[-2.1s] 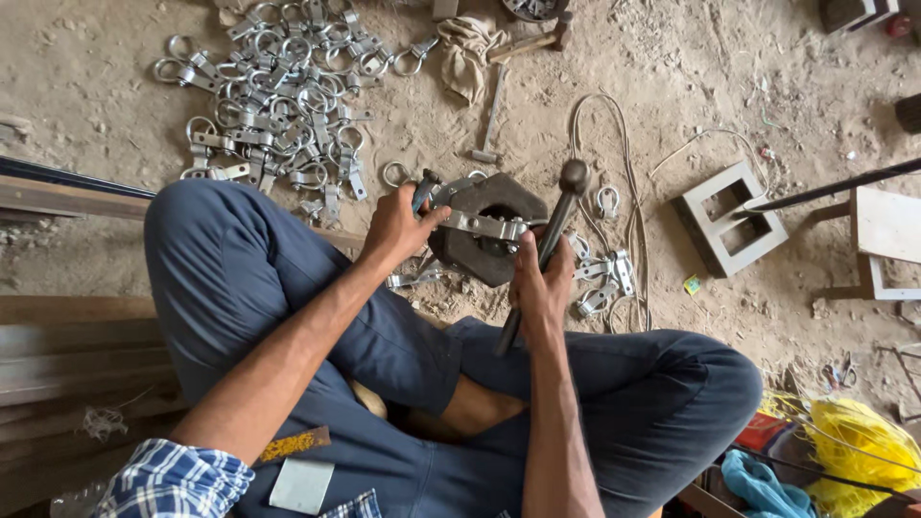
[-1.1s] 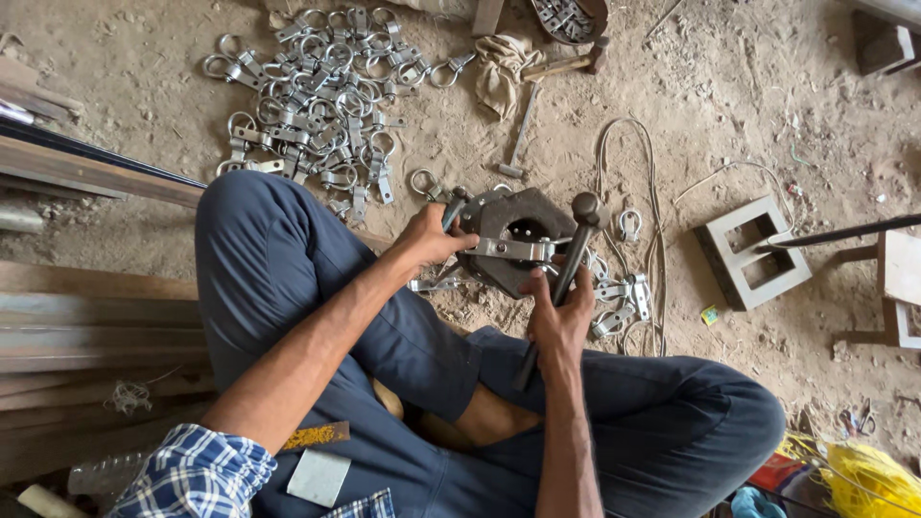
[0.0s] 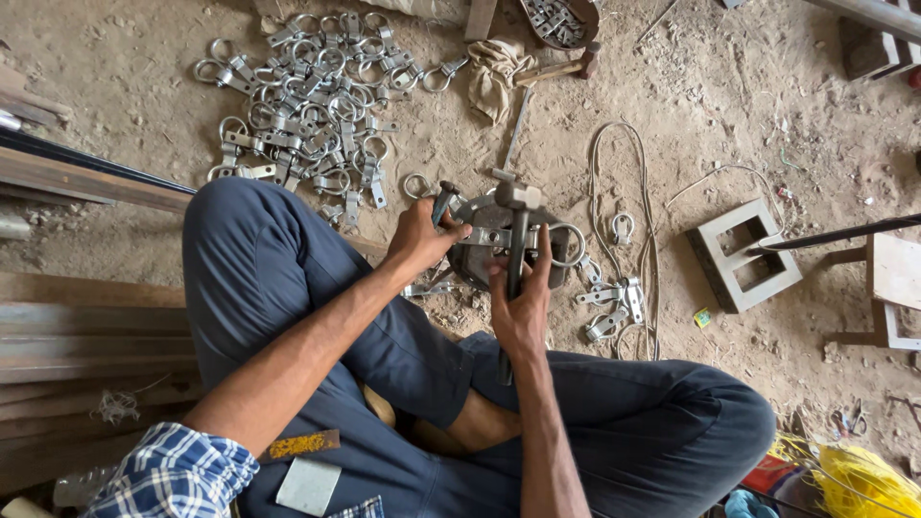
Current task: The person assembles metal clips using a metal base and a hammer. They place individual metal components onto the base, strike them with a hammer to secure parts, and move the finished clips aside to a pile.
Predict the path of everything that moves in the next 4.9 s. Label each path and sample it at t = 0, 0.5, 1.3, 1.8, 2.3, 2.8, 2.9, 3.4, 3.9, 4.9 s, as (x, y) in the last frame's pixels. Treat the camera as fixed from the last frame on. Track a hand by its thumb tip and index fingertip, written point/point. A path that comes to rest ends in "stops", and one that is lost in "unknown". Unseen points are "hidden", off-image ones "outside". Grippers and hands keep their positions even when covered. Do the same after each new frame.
metal-handled hammer: (515, 266) (521, 272) (519, 278) (519, 278) (519, 278) (525, 274) (529, 271) (529, 271) (530, 268) (509, 292)
blue steel punch: (442, 203) (443, 203) (439, 202) (439, 202) (438, 204) (458, 201) (461, 218) (463, 223) (478, 222) (468, 246)
left hand: (470, 229)/(445, 223) (468, 228)/(443, 217) (465, 228)/(442, 220) (466, 229)/(442, 223) (462, 216)/(444, 223) (475, 212)/(473, 201) (485, 229)/(480, 216) (483, 235)/(482, 220) (492, 235)/(490, 221) (484, 250)/(481, 229)
right hand: (503, 267)/(550, 228) (515, 280)/(537, 264) (555, 267)/(555, 302) (569, 272)/(564, 269) (568, 295)/(560, 298) (527, 267)/(545, 265) (515, 268)/(543, 261) (514, 269)/(533, 264) (524, 259)/(529, 257) (509, 320)/(523, 307)

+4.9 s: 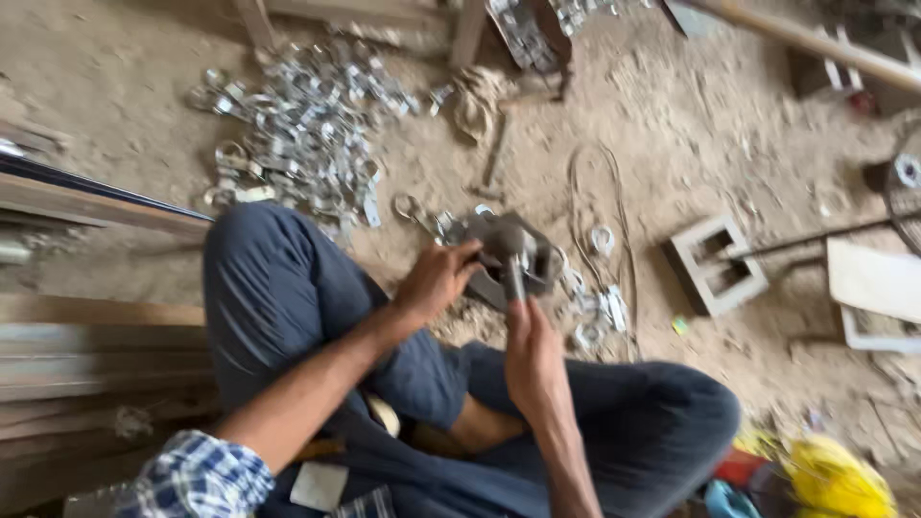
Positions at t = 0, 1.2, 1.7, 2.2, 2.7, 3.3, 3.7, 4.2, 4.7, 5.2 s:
metal-handled hammer: (515, 288) (557, 330) (547, 318) (522, 294) (529, 289) (557, 333) (555, 332) (790, 298) (552, 315) (570, 327)
blue steel punch: (472, 252) (466, 232) (481, 236) (481, 235) (480, 243) (447, 225) (463, 229) (487, 237) (472, 226) (448, 213)
metal clip with rings: hidden (521, 241) (523, 243) (541, 250) (528, 246) (511, 242) (515, 240) (523, 250) (507, 230) (515, 235)
left hand: (486, 254)/(483, 235) (481, 242)/(480, 231) (488, 246)/(484, 229) (489, 251)/(483, 237) (494, 258)/(487, 235) (471, 236)/(470, 222) (479, 240)/(479, 227) (489, 251)/(488, 235) (474, 234)/(475, 222) (472, 223)/(470, 210)
right hand: (517, 312)/(528, 302) (568, 319)/(537, 315) (549, 317)/(525, 309) (519, 299)/(514, 292) (520, 318)/(535, 305) (565, 324)/(547, 324) (563, 321)/(538, 324) (669, 310)/(656, 299) (555, 321)/(536, 339) (580, 319)/(554, 336)

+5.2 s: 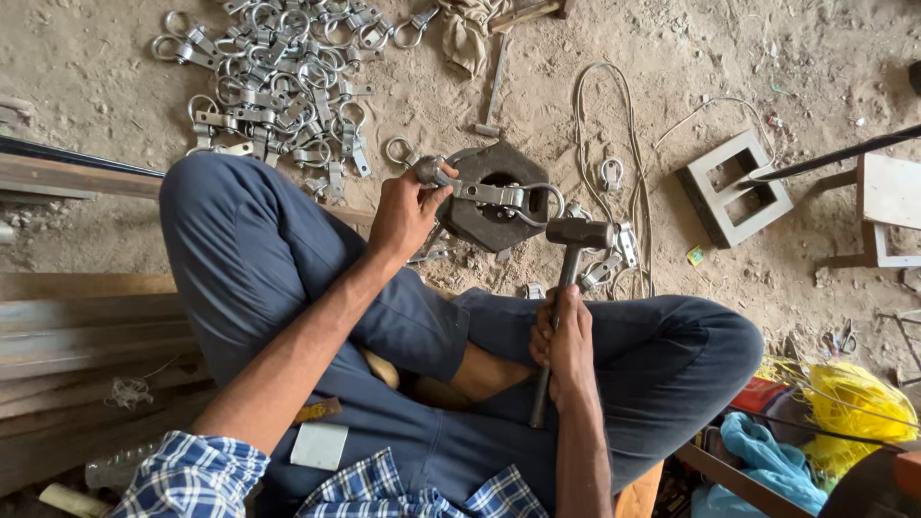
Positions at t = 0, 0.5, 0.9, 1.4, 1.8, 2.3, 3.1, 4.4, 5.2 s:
metal-handled hammer: (563, 295) (560, 289) (580, 241) (530, 293) (530, 306) (535, 296) (624, 264) (574, 291) (586, 288)
blue steel punch: (427, 176) (468, 184) (467, 186) (468, 196) (420, 179) (425, 178) (480, 193) (385, 478) (362, 469)
left hand: (454, 186)/(452, 172) (472, 192)/(475, 178) (471, 198)/(468, 177) (469, 202)/(462, 184) (444, 183)/(446, 168) (451, 190)/(449, 178) (476, 200)/(473, 181) (358, 498)/(358, 472) (522, 248)/(538, 213)
right hand: (573, 286)/(546, 303) (567, 282)/(543, 303) (576, 262)/(556, 283) (531, 285)/(531, 280) (539, 300)/(519, 300) (540, 292)/(519, 286) (622, 286)/(601, 275) (583, 280)/(561, 283) (600, 279)/(579, 280)

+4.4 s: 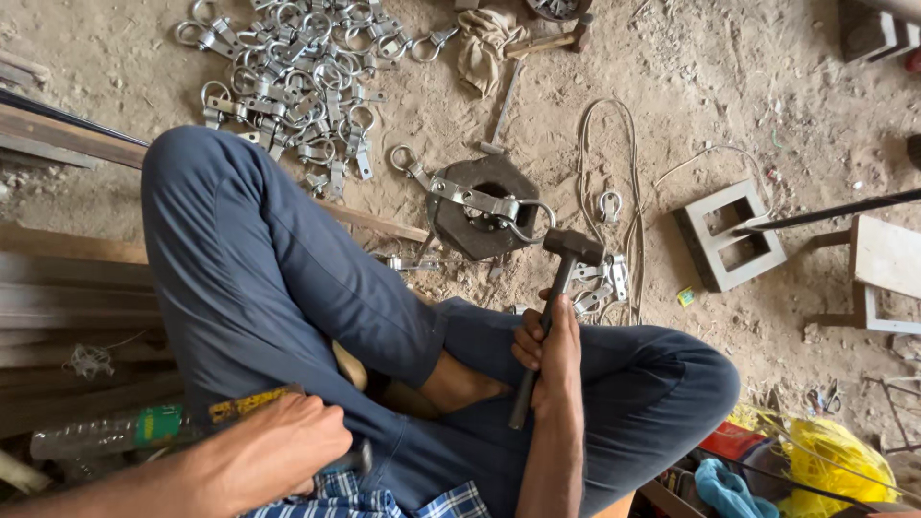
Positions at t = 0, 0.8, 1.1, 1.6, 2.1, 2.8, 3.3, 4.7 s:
metal-handled hammer: (553, 305) (565, 305) (562, 304) (563, 306) (561, 306) (560, 295) (603, 208) (552, 230)
blue steel punch: (334, 463) (312, 450) stops
metal clip with rings: (492, 204) (482, 201) (484, 206) (530, 153) (447, 174) (455, 194) (458, 200) (463, 203)
left hand: (303, 480)/(307, 454) (509, 258)/(529, 227) (505, 240)/(532, 225) (491, 89)/(499, 88) (409, 156)/(413, 157) (439, 188)/(404, 174) (442, 196)/(420, 187) (452, 216)/(437, 160)
right hand: (562, 295)/(541, 295) (580, 297)/(559, 295) (577, 294)/(555, 293) (578, 296)/(556, 295) (575, 295)/(553, 293) (580, 286)/(550, 283) (614, 219)/(615, 217) (547, 237)/(558, 239)

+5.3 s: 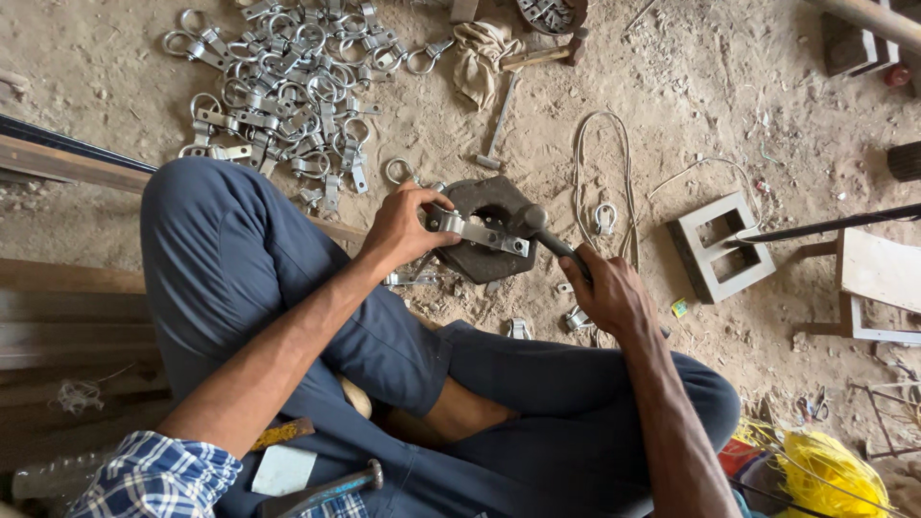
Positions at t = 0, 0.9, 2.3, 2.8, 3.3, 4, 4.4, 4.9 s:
metal-handled hammer: (567, 255) (567, 250) (557, 238) (592, 225) (575, 231) (634, 219) (546, 252) (547, 262)
left hand: (457, 244)/(448, 213) (455, 249)/(449, 206) (453, 251)/(447, 209) (443, 243)/(438, 199) (440, 197)/(428, 206) (440, 199)/(425, 203) (437, 202)/(422, 214) (443, 199)/(427, 207)
right hand: (564, 260)/(576, 275) (570, 255)/(571, 267) (552, 253)/(556, 248) (593, 230)/(599, 251) (577, 238)/(586, 254) (636, 223)/(644, 201) (555, 265)/(560, 264) (563, 259)/(570, 266)

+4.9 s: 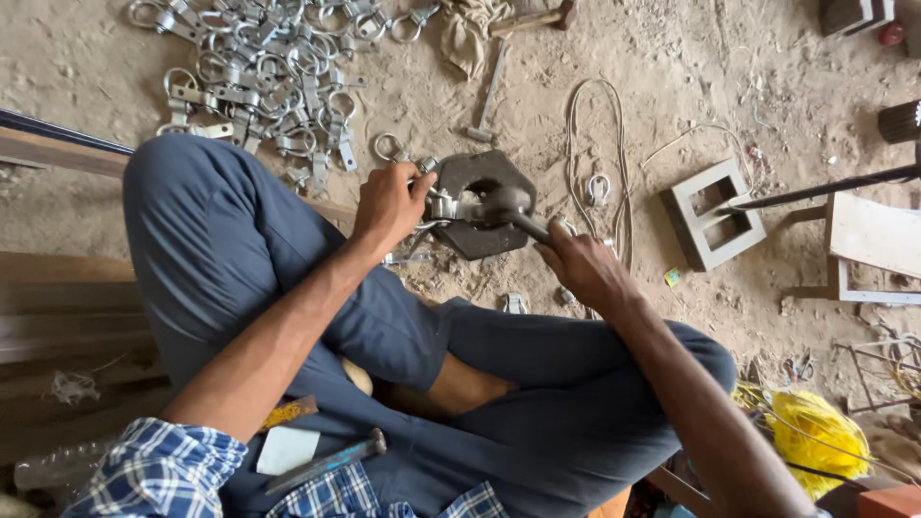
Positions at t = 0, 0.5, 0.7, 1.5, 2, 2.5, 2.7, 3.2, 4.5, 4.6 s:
metal-handled hammer: (540, 235) (600, 211) (557, 213) (596, 186) (570, 190) (566, 190) (562, 191) (529, 196) (532, 187) (533, 181)
metal clip with rings: (455, 210) (461, 204) (458, 213) (447, 167) (429, 160) (448, 154) (448, 168) (440, 182) (451, 180) (451, 175)
left hand: (432, 173)/(416, 183) (429, 174)/(414, 185) (426, 174)/(413, 186) (423, 166)/(411, 170) (418, 164)/(407, 162) (435, 159)/(435, 158) (425, 181)/(421, 171) (425, 184)/(414, 173) (430, 173)/(423, 167) (430, 176)/(424, 170)
right hand: (555, 231)/(563, 238) (574, 207)/(576, 210) (565, 216)/(566, 222) (597, 195)/(593, 220) (572, 200)/(582, 211) (567, 206)/(575, 201) (563, 203)/(571, 211) (535, 205)/(539, 210) (538, 202)/(545, 207) (542, 198)/(549, 204)

